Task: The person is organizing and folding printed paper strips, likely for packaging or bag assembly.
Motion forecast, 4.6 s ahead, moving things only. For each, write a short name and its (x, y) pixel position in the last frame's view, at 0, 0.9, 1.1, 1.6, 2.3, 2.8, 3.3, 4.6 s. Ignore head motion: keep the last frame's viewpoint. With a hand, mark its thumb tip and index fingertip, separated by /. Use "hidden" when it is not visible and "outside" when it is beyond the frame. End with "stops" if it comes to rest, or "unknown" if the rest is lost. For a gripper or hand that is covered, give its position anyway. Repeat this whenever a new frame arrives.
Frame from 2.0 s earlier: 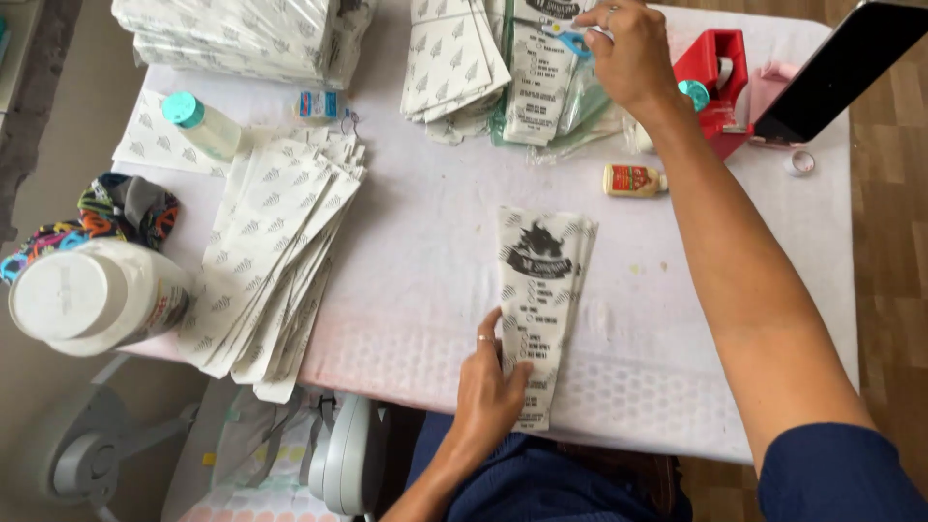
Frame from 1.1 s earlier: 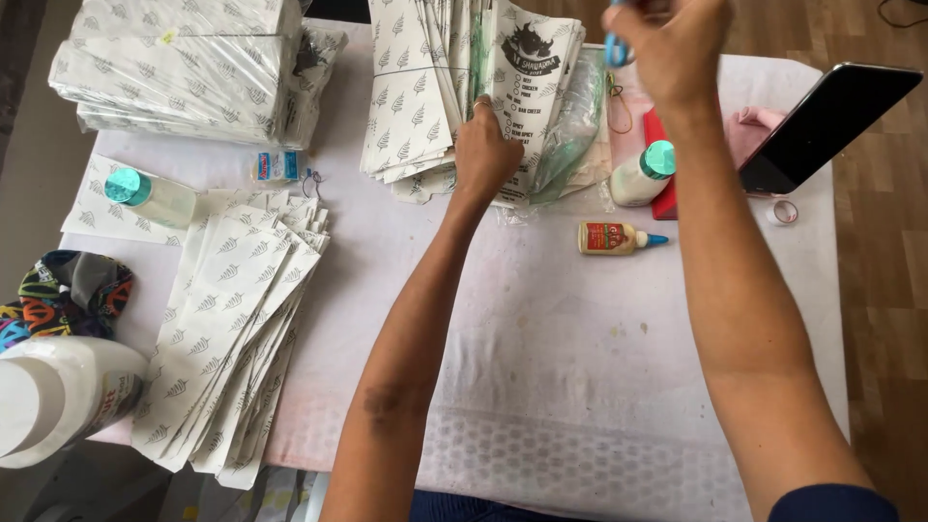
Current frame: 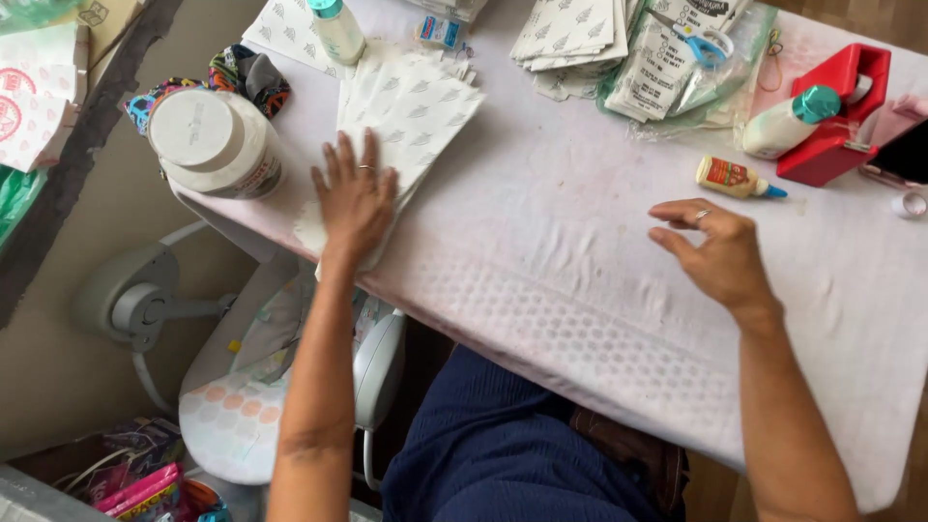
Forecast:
leaf-print paper sleeve: hidden (723, 310) (725, 309) (727, 321) (726, 321) (862, 381) (913, 405) (916, 398)
leaf-print paper sleeve: hidden (582, 252) (584, 252) (584, 252) (584, 252) (627, 259) (743, 317) (748, 322)
leaf-print paper sleeve: hidden (652, 233) (589, 292) stops
left hand: (391, 165)/(368, 128) (583, 309)/(580, 271) (635, 366)/(634, 343) (670, 428)/(668, 418) (665, 410)/(672, 410) (600, 370)/(659, 347) (721, 435)/(730, 423) (705, 429)/(738, 408)
right hand: (650, 232)/(652, 211) (669, 387)/(678, 359) (679, 404)/(685, 391) (682, 432)/(691, 430) (703, 422)/(700, 409) (807, 470)/(816, 447) (746, 457)/(760, 442) (850, 483)/(863, 466)

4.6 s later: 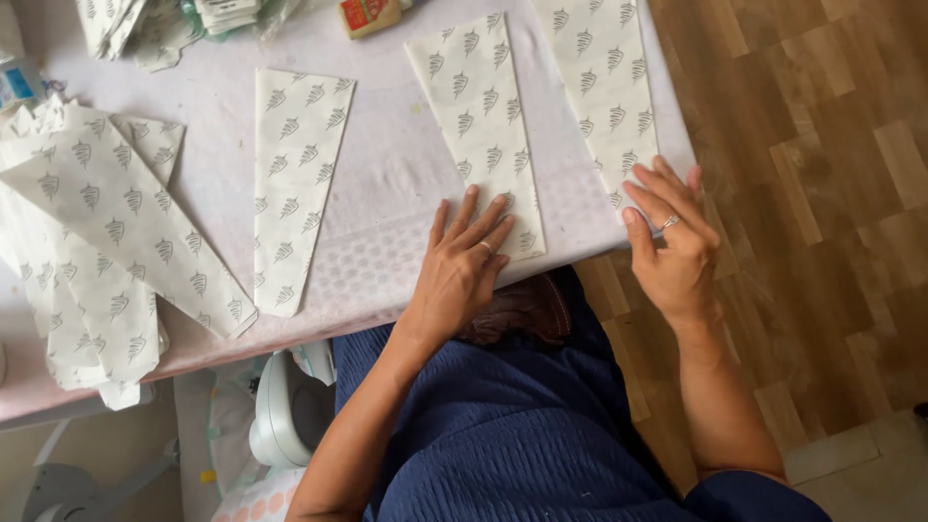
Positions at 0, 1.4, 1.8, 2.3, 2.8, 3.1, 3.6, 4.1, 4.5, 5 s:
leaf-print paper sleeve: (609, 94) (627, 101) stops
leaf-print paper sleeve: (481, 133) (546, 125) (552, 124) (552, 124) (552, 124) (557, 115) (583, 114) stops
leaf-print paper sleeve: (294, 186) (392, 173) (407, 162) (411, 166) (417, 159) (467, 144) (517, 127) (504, 138) stops
leaf-print paper sleeve: (130, 225) (130, 225) (130, 225) (130, 225) (130, 225) (130, 225) (130, 225) (128, 241) (383, 159) (385, 168)
left hand: (508, 256)/(516, 218) (396, 262)/(411, 207) (450, 267)/(449, 253) (456, 280)/(451, 280) (452, 281)/(455, 250) (494, 268)/(501, 226) (537, 254)/(547, 212) (222, 310)/(200, 249) (436, 243)/(418, 208) (435, 296)/(421, 278)
right hand: (624, 209)/(619, 187) (554, 239)/(551, 216) (463, 288)/(458, 268) (465, 277)/(473, 274) (488, 268)/(478, 265) (582, 230)/(581, 204) (591, 232)/(593, 206) (590, 236)/(590, 223) (468, 276)/(458, 259) (436, 293)/(431, 273)

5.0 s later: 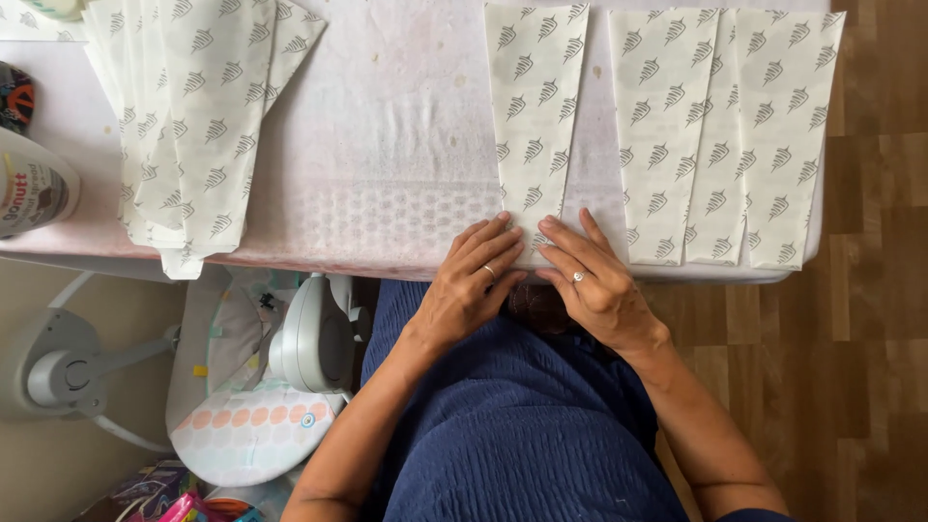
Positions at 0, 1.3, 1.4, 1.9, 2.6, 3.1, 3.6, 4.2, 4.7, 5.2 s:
leaf-print paper sleeve: (534, 128) (584, 126) (591, 127) (590, 138) stops
leaf-print paper sleeve: hidden hidden hidden hidden (472, 118) (506, 142) (522, 140) (521, 137) (521, 142) (530, 143)
leaf-print paper sleeve: hidden hidden hidden hidden (351, 122) (366, 127) (366, 127) (366, 127) (366, 126) (468, 131)
left hand: (530, 269)/(526, 247) (570, 251)/(591, 222) (578, 253)/(598, 223) (326, 188)/(333, 145) (521, 206)/(458, 161) (513, 219)/(516, 177) (537, 246)/(535, 227) (531, 256)/(526, 252) (425, 209)/(411, 177) (476, 241)/(483, 204)
right hand: (534, 267)/(539, 246) (646, 256)/(660, 225) (646, 257)/(660, 227) (591, 264)/(590, 240) (584, 266)/(582, 237) (587, 261)/(584, 234) (575, 261)/(571, 241) (541, 257)/(552, 255) (549, 255)/(543, 242) (549, 255)/(542, 238)

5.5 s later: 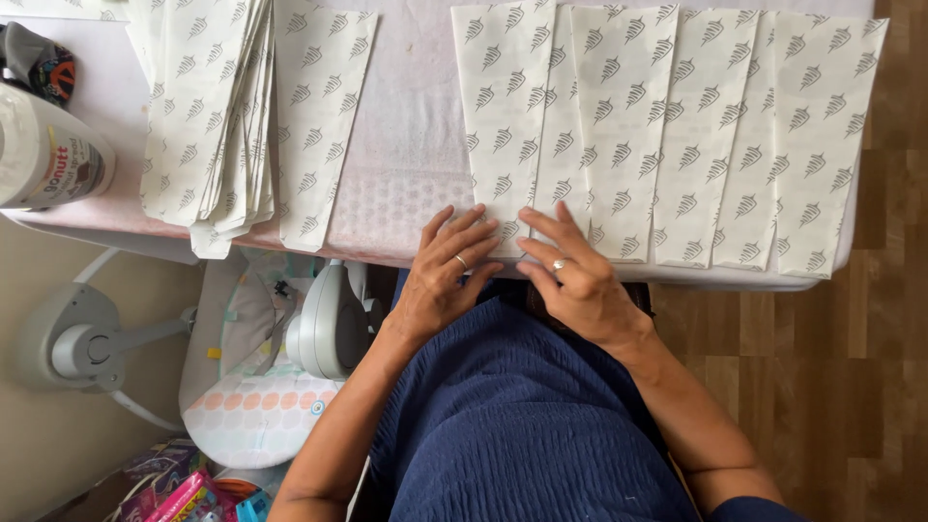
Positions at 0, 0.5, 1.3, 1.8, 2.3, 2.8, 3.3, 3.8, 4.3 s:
leaf-print paper sleeve: (318, 123) (318, 123) (318, 123) (313, 119) (448, 122) (440, 121) (437, 119) (440, 129) (445, 129)
left hand: (503, 259)/(502, 241) (496, 254)/(496, 247) (494, 242)/(489, 234) (324, 224)/(328, 161) (457, 209)/(465, 173) (448, 256)/(442, 240) (437, 240)/(434, 239) (334, 181)/(320, 171) (227, 156)/(115, 115)
right hand: (523, 258)/(520, 242) (505, 256)/(515, 249) (510, 245)/(516, 244) (514, 246)/(507, 238) (515, 247)/(507, 236) (462, 252)/(459, 237) (452, 243)/(460, 242) (459, 243)/(460, 243) (461, 244)/(458, 244)

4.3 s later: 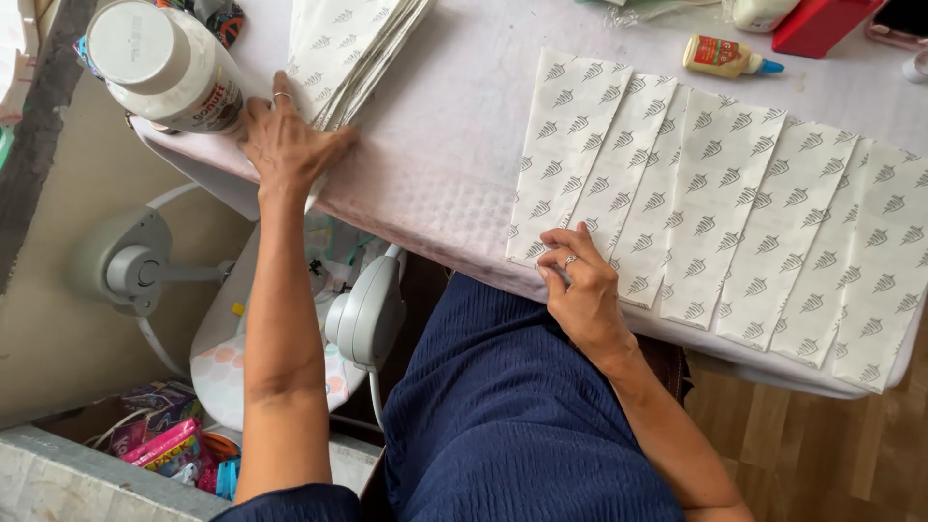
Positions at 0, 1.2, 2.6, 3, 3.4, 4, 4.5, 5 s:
leaf-print paper sleeve: (336, 65) (490, 128) (512, 142) stops
leaf-print paper sleeve: hidden hidden hidden hidden hidden hidden (357, 56) (312, 56)
left hand: (355, 132)/(276, 73) (501, 201)/(503, 163) (473, 260)/(471, 243) (468, 243)/(466, 241) (471, 236)/(467, 230) (323, 127)/(287, 109) (331, 126)/(326, 123) (314, 118)/(307, 108)
right hand: (542, 265)/(542, 264) (538, 264)/(539, 261) (479, 261)/(487, 247) (478, 247)/(485, 246) stops

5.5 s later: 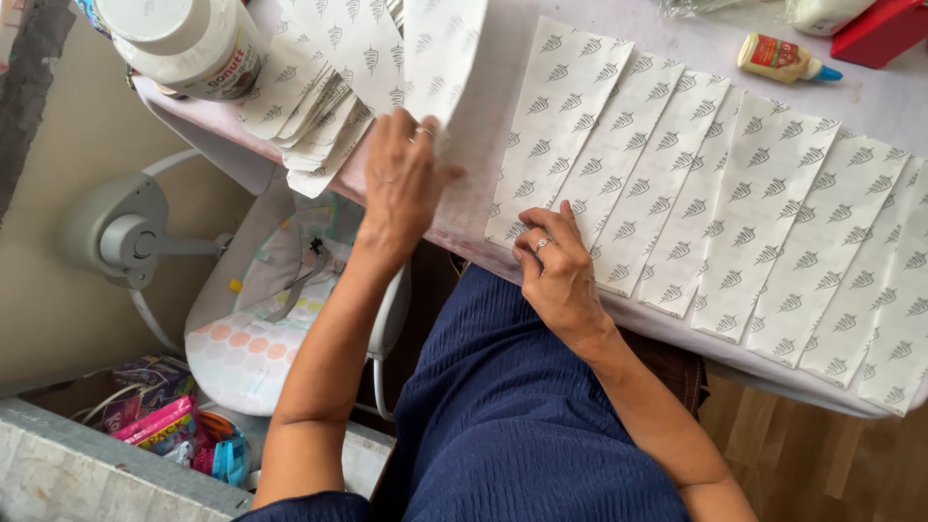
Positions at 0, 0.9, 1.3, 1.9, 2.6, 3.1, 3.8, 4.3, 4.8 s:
leaf-print paper sleeve: (439, 65) (465, 90) (487, 81) (501, 110) (497, 105) (497, 106) (493, 108) (508, 119) (503, 115)
leaf-print paper sleeve: (362, 51) (362, 51) (362, 51) (362, 51) (362, 51) (362, 51) (365, 49) (454, 83) (444, 90)
left hand: (455, 170)/(433, 125) (474, 192)/(454, 158) (462, 177)/(465, 166) (455, 211)/(460, 202) (448, 218)/(449, 214) (453, 212)/(449, 202) (437, 144)/(409, 109) (432, 193)/(447, 154) (403, 206)/(409, 184)
right hand: (515, 245)/(521, 247) (514, 245)/(513, 224) (515, 245)/(514, 223) (510, 247)/(508, 222) (458, 227)/(467, 225) (466, 225)/(474, 222) (466, 223)/(470, 223) (464, 225)/(464, 214) (428, 218)/(430, 203)

